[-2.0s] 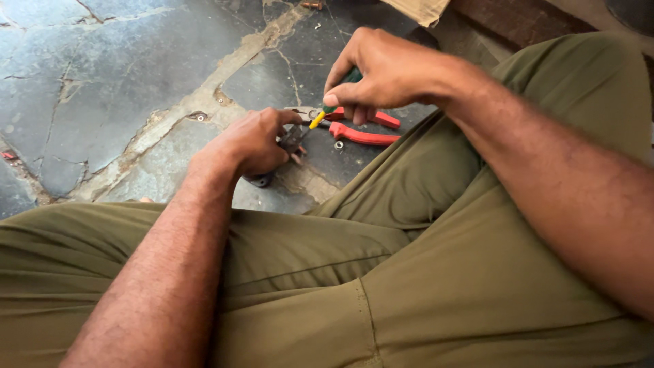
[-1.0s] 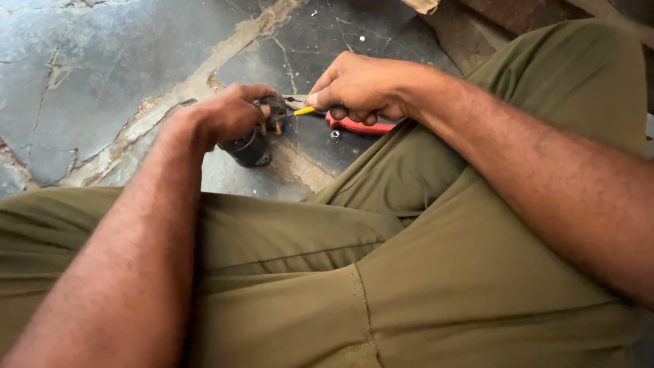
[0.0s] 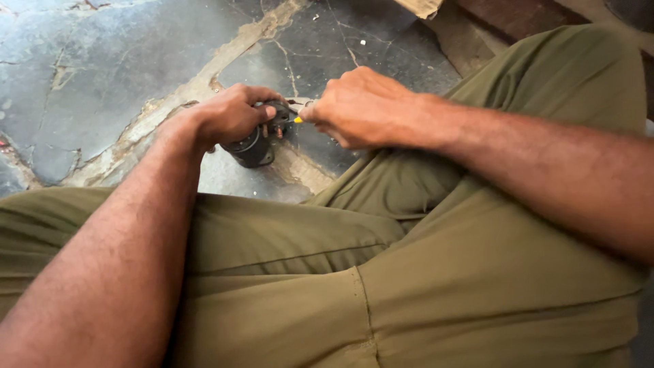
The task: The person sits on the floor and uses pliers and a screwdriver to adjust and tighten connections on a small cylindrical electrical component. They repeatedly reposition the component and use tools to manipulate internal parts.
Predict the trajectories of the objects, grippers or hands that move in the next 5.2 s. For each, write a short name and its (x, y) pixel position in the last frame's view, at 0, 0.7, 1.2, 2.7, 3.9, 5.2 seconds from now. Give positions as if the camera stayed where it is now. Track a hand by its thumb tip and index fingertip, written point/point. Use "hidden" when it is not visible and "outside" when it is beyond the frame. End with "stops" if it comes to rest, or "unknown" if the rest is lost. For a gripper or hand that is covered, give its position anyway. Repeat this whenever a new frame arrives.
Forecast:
green and yellow screwdriver: (304, 119) (307, 119) (323, 118) (305, 52) (309, 60) (307, 62)
left hand: (271, 113)/(280, 105) (276, 119)/(285, 111) (277, 118)/(286, 112) (283, 132)/(274, 105) (282, 113)/(279, 91) (268, 104)/(286, 89)
right hand: (326, 129)/(316, 123) (314, 116)/(330, 124) (317, 108)/(320, 135) (287, 29)/(298, 6) (317, 43)/(300, 16) (310, 42)/(306, 24)

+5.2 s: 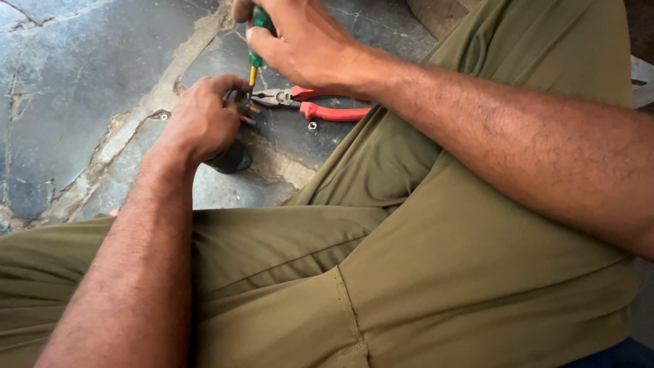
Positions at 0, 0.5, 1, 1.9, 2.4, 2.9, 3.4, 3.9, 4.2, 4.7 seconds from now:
green and yellow screwdriver: (256, 54) (251, 57) (245, 49) (239, 61) (239, 62) (214, 46) (218, 53) (225, 40) (220, 45) (215, 53)
round black cap with copper terminals: (239, 106) (233, 106) (244, 115) (240, 126) (238, 123) (233, 124) (240, 125) (223, 121) stops
left hand: (228, 106)/(245, 86) (233, 106)/(243, 88) (241, 108)/(251, 96) (234, 123)/(247, 107) (229, 119)/(245, 108) (223, 116)/(241, 106) (240, 107)/(236, 102) (215, 108)/(219, 93) (217, 118)/(222, 101) (228, 119)/(227, 100)
right hand: (255, 32)/(246, 13) (251, 42)/(235, 13) (240, 50)/outside (232, 66)/(223, 7) (229, 60)/outside (203, 51)/(199, 3) (208, 58)/outside (218, 32)/outside (215, 37)/outside (212, 48)/outside

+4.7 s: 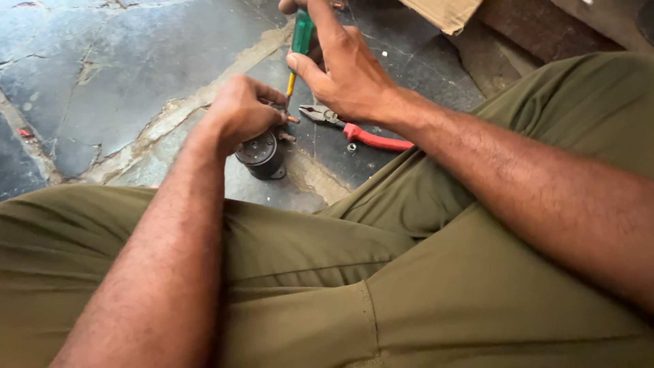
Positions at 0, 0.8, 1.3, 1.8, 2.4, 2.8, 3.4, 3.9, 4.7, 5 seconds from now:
green and yellow screwdriver: (296, 61) (292, 68) (292, 72) (287, 78) (283, 74) (278, 74) (276, 83) (269, 84) (263, 80) (259, 78)
red-handled pliers: (354, 127) (354, 127) (354, 127) (354, 127) (354, 127) (354, 127) (354, 127) (354, 127) (344, 48) (285, 39)
right hand: (294, 57)/(294, 6) (289, 70)/outside (292, 73)/outside (284, 80)/(269, 4) (282, 80)/outside (282, 77)/(258, 13) (283, 89)/(244, 22) (330, 141)/(334, 93) (340, 53)/(329, 44) (315, 70)/outside

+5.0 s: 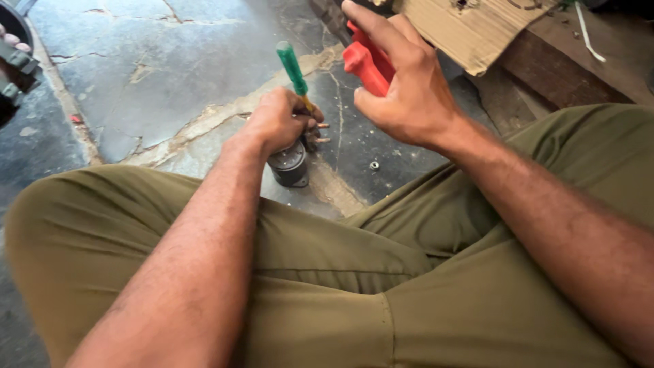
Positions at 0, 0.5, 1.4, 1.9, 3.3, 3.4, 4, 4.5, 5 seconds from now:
green and yellow screwdriver: (300, 88) (303, 87) (305, 89) (316, 100) (399, 93) (401, 105) (371, 127) (321, 109) (322, 108)
round black cap with copper terminals: (311, 133) (312, 133) (311, 139) (314, 138) (304, 84) (298, 81) (250, 83) (241, 85) (243, 85)
red-handled pliers: (364, 56) (327, 66) (360, 65) (373, 127) stops
left hand: (310, 123)/(317, 117) (312, 123)/(319, 118) (317, 125)/(317, 121) (321, 131)/(317, 126) (270, 39)/(325, 81) (260, 40)/(313, 71) (204, 57)/(257, 55) (194, 73)/(248, 54) (189, 68)/(248, 59)
right hand: (364, 87)/(353, 8) (351, 91)/(314, 19) (357, 102)/(357, 40) (329, 121)/(338, 57) (398, 51)/(392, 61) (382, 63)/(387, 80) (355, 86)/(363, 124) (317, 132)/(316, 92) (321, 133)/(316, 98)

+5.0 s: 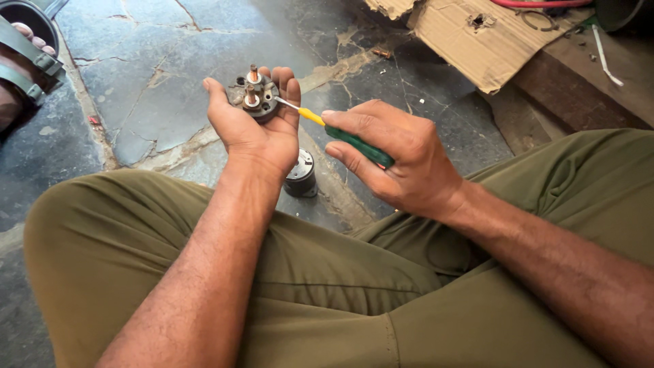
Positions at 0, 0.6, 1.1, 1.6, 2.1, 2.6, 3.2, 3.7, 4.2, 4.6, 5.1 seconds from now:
green and yellow screwdriver: (333, 129) (336, 125) (334, 127) (333, 124) (352, 103) (345, 111) (341, 117) (333, 125) (348, 121) (358, 132) (351, 147)
round black cap with copper terminals: (254, 97) (257, 94) (260, 93) (263, 98) (270, 90) (255, 90) (259, 88) (261, 84) (284, 85) (294, 92) (291, 98)
left hand: (201, 80)/(259, 72) (208, 85)/(268, 73) (205, 81)/(270, 71) (210, 84)/(273, 74) (229, 60)/(265, 71) (213, 74)/(257, 72) (218, 75)/(265, 70) (226, 75)/(273, 68) (252, 68)/(297, 71) (269, 70)/(305, 77) (263, 83)/(304, 83)
right hand: (332, 153)/(328, 118) (334, 152)/(328, 112) (333, 154)/(326, 118) (334, 145)/(329, 108) (352, 119)/(350, 86) (342, 130)/(338, 91) (340, 138)/(334, 100) (334, 147)/(329, 108) (346, 133)/(344, 105) (352, 139)/(351, 130) (359, 133)/(340, 158)

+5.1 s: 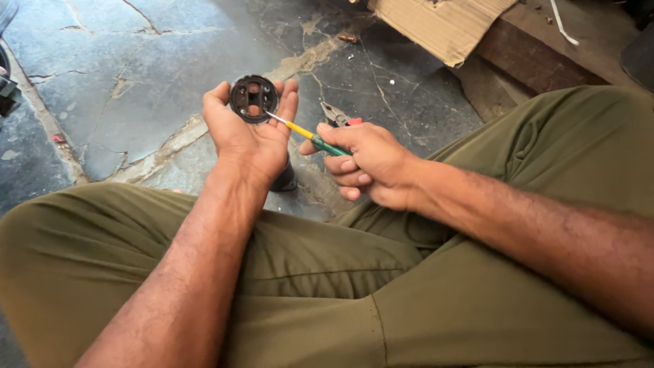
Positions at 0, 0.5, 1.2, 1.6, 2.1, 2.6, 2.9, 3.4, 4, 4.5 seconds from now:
green and yellow screwdriver: (318, 142) (312, 141) (311, 145) (308, 143) (328, 100) (342, 89) (340, 90) (334, 94) (326, 99) (325, 101)
round black cap with copper terminals: (253, 99) (248, 102) (247, 109) (242, 104) (259, 100) (283, 76) (285, 76) (248, 44) (222, 60) (217, 66)
left hand: (222, 86)/(265, 82) (204, 83)/(258, 88) (210, 75)/(248, 95) (203, 83)/(248, 91) (263, 78)/(246, 63) (301, 100)/(280, 42) (303, 102)/(276, 50) (214, 38)/(256, 40) (158, 38)/(232, 50) (156, 45)/(224, 56)
right hand: (324, 127)/(309, 154) (311, 135)/(307, 159) (309, 146)/(312, 146) (311, 127)/(303, 157) (332, 97)/(325, 118) (341, 92)/(338, 97) (340, 91)/(337, 97) (333, 97)/(330, 101) (325, 102)/(323, 104) (322, 103)/(322, 104)

